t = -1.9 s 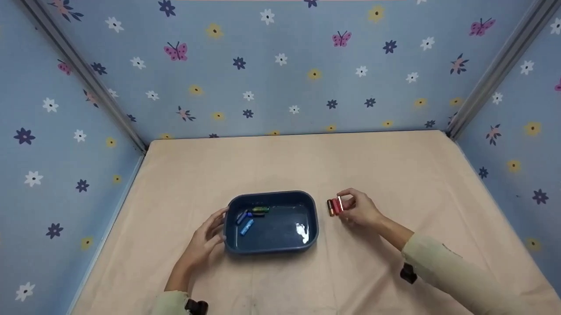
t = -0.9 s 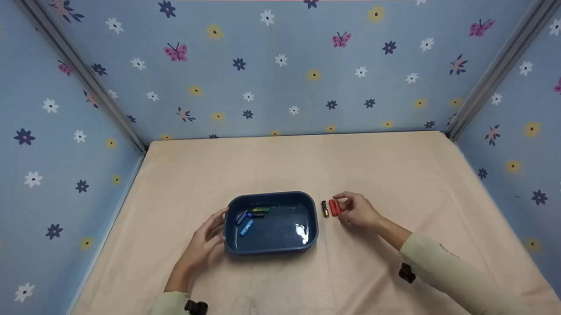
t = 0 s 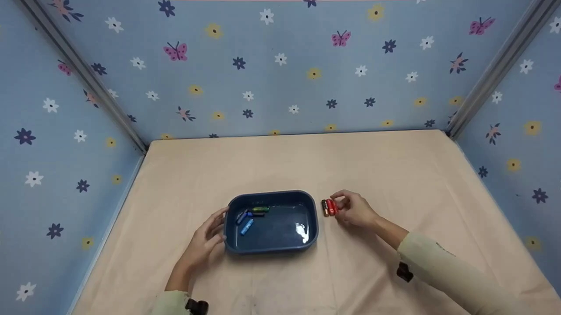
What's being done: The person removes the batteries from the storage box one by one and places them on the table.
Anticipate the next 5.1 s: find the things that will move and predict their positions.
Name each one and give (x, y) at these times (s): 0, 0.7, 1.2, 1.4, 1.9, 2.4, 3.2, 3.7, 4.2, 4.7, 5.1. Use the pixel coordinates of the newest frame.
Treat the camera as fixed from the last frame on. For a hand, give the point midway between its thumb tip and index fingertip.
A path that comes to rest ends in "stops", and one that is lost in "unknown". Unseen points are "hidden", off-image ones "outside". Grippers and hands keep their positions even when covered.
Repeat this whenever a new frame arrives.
green and gold battery: (260, 208) (260, 208) (260, 208) (260, 208) (260, 208) (260, 208) (260, 208) (260, 208) (266, 208) (272, 208) (273, 211)
right hand: (327, 203) (323, 186) (308, 186) (302, 186) (284, 191) (263, 194) (255, 201) (254, 211) (257, 211) (262, 210) (266, 212)

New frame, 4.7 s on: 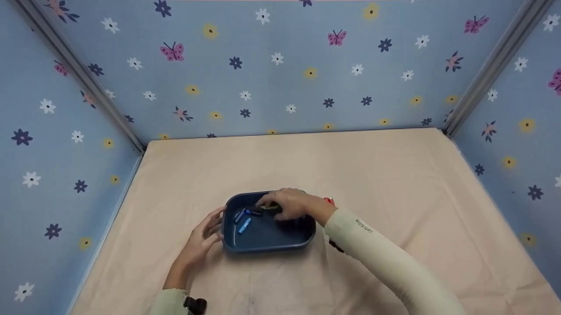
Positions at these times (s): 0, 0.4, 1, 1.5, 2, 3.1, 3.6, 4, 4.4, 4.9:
green and gold battery: (269, 207) (271, 210) (273, 218) (273, 223) (273, 224) (272, 220) (280, 210) (287, 204) (297, 201) (313, 196)
right hand: (260, 209) (263, 210) (265, 216) (265, 221) (266, 222) (264, 218) (272, 208) (279, 203) (290, 199) (305, 194)

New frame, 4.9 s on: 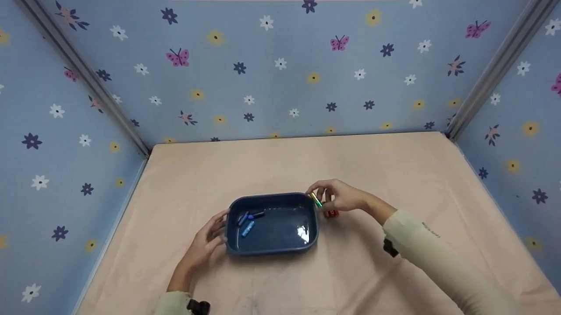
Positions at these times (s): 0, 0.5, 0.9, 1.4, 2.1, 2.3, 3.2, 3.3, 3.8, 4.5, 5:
green and gold battery: (316, 199) (338, 200) (343, 198) (341, 204) stops
right hand: (308, 198) (331, 198) (334, 197) (332, 203) (331, 205) (330, 204) (328, 187) (325, 185) (313, 187) (293, 189) (278, 193)

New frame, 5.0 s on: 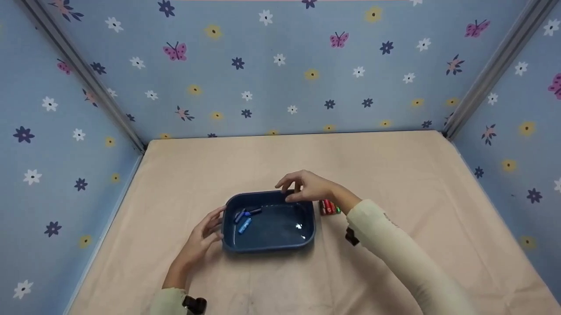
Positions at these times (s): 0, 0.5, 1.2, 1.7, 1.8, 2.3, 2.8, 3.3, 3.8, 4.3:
black battery with blue end: (253, 212) (253, 212) (253, 212) (254, 212) (254, 212) (256, 214) (256, 217) (261, 223) (263, 224) (268, 226)
right hand: (276, 190) (262, 197) (251, 209) (254, 212) (254, 213) (250, 212) (250, 216) (256, 220) (257, 222) (262, 223)

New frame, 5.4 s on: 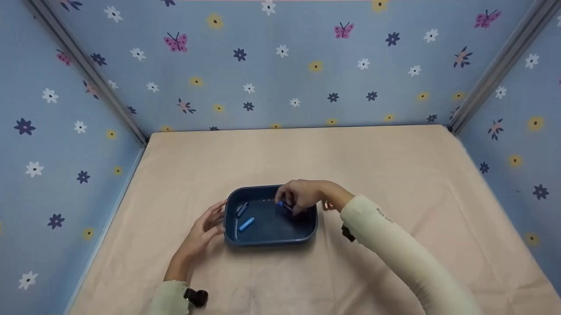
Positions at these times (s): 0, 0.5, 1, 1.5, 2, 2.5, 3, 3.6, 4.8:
black battery with blue end: (286, 207) (294, 197) (308, 186) (330, 187) (340, 184) (343, 194) stops
right hand: (279, 204) (287, 195) (300, 184) (323, 185) (333, 181) (336, 191) (336, 195) (336, 196) (329, 175)

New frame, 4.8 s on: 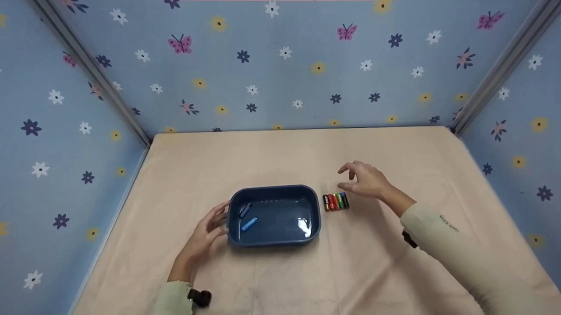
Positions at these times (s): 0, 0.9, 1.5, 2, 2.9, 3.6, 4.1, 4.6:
right hand: (332, 175) (302, 174) (279, 179) (256, 184) (240, 204) (243, 208) (244, 206) (243, 211)

